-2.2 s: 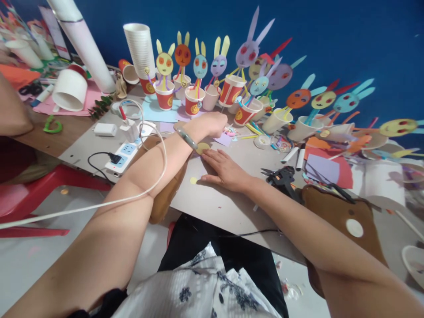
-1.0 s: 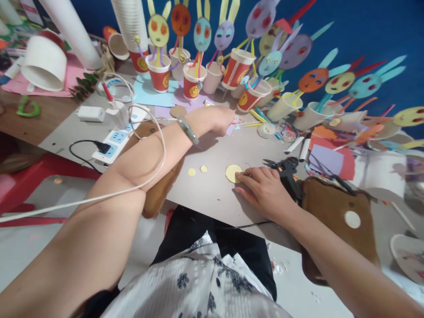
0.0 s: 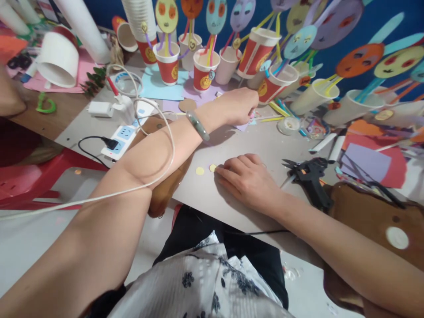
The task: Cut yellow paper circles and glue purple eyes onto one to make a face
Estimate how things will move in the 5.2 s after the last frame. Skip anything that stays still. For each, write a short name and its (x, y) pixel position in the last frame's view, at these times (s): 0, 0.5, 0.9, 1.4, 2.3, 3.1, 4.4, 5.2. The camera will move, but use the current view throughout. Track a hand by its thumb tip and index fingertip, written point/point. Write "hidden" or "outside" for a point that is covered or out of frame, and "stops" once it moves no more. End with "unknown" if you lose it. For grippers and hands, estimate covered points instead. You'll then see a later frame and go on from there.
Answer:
small yellow paper circle: (213, 168) (198, 169) stops
left hand: (244, 117)/(245, 120) (246, 117)/(252, 115) (244, 115)/(252, 115) (245, 118)/(255, 116) (233, 153)/(237, 149) (254, 142)/(252, 146) (263, 190)/(266, 175) (268, 205)/(270, 171)
right hand: (220, 177)/(216, 172) (199, 191)/(201, 173) (212, 161)/(213, 163) (214, 161)/(212, 165) (257, 163)/(263, 161) (261, 166)/(264, 167) (313, 153)/(308, 148) (225, 104)/(217, 101)

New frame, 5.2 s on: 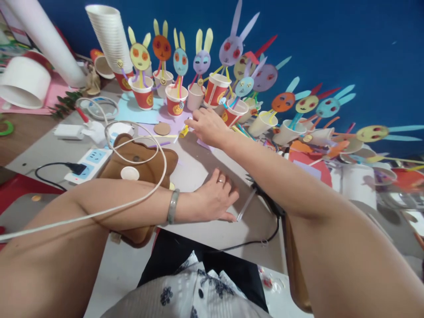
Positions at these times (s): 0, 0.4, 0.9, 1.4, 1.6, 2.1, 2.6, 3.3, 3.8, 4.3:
yellow glue stick: (185, 130) (194, 128) (266, 155) (262, 158) (254, 161) (240, 166) (237, 167) (234, 168) (242, 166) (234, 170)
left hand: (235, 218)/(235, 186) (236, 217)/(232, 188) (246, 207)/(234, 187) (243, 179)/(233, 179) (223, 199)/(226, 197) (229, 211)/(226, 194) (227, 209)/(224, 195) (225, 209)/(221, 197) (223, 207)/(220, 196) (222, 206)/(219, 197)
right hand: (194, 128)/(188, 126) (197, 132)/(193, 130) (263, 156)/(263, 141) (256, 159)/(262, 147) (246, 164)/(254, 156) (233, 170)/(239, 163) (231, 171)/(237, 165) (228, 174)/(232, 167) (233, 169)/(245, 164) (229, 174)/(231, 168)

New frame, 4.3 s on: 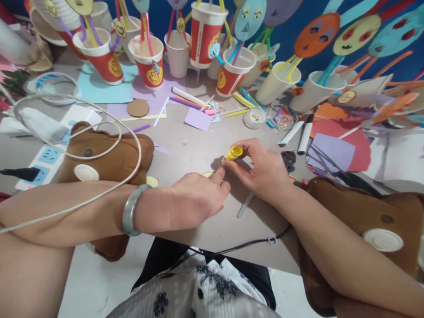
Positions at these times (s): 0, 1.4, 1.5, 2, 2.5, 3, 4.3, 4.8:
yellow glue stick: (233, 155) (236, 161) (235, 163) (245, 154) (238, 161) (253, 150) (237, 171) (240, 169)
left hand: (218, 200)/(215, 188) (219, 200)/(217, 188) (219, 199)/(217, 188) (216, 197)/(216, 188) (214, 192)/(215, 187) (222, 186)/(215, 184) (208, 155)/(218, 160) (208, 160)/(222, 162)
right hand: (225, 160)/(229, 152) (231, 165)/(232, 158) (228, 166)/(229, 161) (237, 159)/(239, 150) (235, 166)/(233, 161) (244, 157)/(250, 147) (233, 173)/(234, 177) unknown

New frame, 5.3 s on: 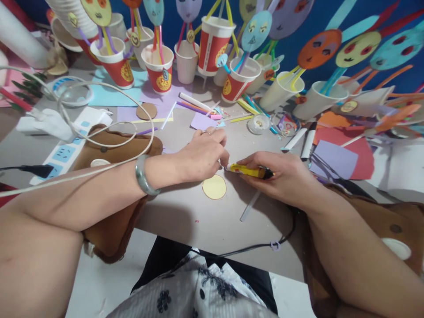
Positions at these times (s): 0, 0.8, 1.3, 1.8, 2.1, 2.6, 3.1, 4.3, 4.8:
yellow glue stick: (246, 170) (246, 170) (241, 174) (250, 172) (244, 174) (257, 167) (241, 157) (225, 158) (223, 158)
left hand: (214, 160)/(223, 168) (217, 167)/(214, 170) (215, 169)/(212, 172) stops
right hand: (242, 173)/(243, 174) (240, 174)/(242, 174) (246, 173)/(247, 184) (245, 173)/(246, 180) (240, 175)/(240, 182) (252, 170)/(252, 169) (237, 161)/(237, 153) (224, 163)/(218, 150) (224, 164)/(213, 148)

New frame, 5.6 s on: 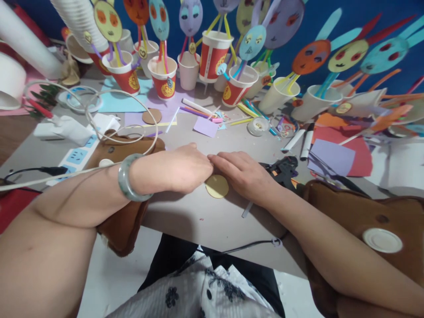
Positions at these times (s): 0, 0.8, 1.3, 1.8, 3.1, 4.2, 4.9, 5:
yellow glue stick: (223, 159) (221, 159) (227, 153) (223, 157) (226, 164) (228, 163) (232, 164) (231, 162)
left hand: (196, 172)/(195, 180) (193, 175)/(194, 181) (193, 174)/(198, 179) (194, 175)/(197, 178) (194, 174)/(199, 178) (195, 174)/(204, 177) stops
right hand: (221, 168)/(205, 159) (224, 164)/(212, 147) (229, 158)/(218, 144) (227, 162)/(214, 149) (228, 166)/(215, 159) (226, 166)/(221, 163) (232, 165)/(222, 167) (232, 164)/(223, 166)

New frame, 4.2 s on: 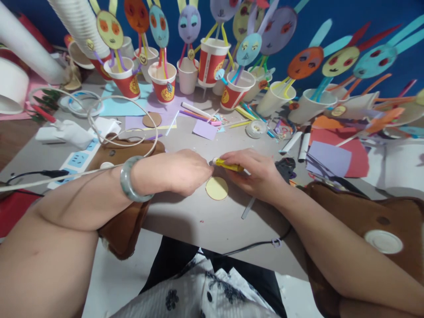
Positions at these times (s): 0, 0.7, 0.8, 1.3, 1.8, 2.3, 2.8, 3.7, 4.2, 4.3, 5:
right hand: (226, 168)/(221, 165) (231, 167)/(221, 169) (231, 166)/(222, 168) (232, 167)/(224, 170) (231, 165)/(222, 167) (228, 167)/(222, 169) (229, 163)/(229, 159) (225, 166)/(221, 168) (223, 167)/(223, 166) (223, 167)/(221, 167) (225, 164)/(222, 163)

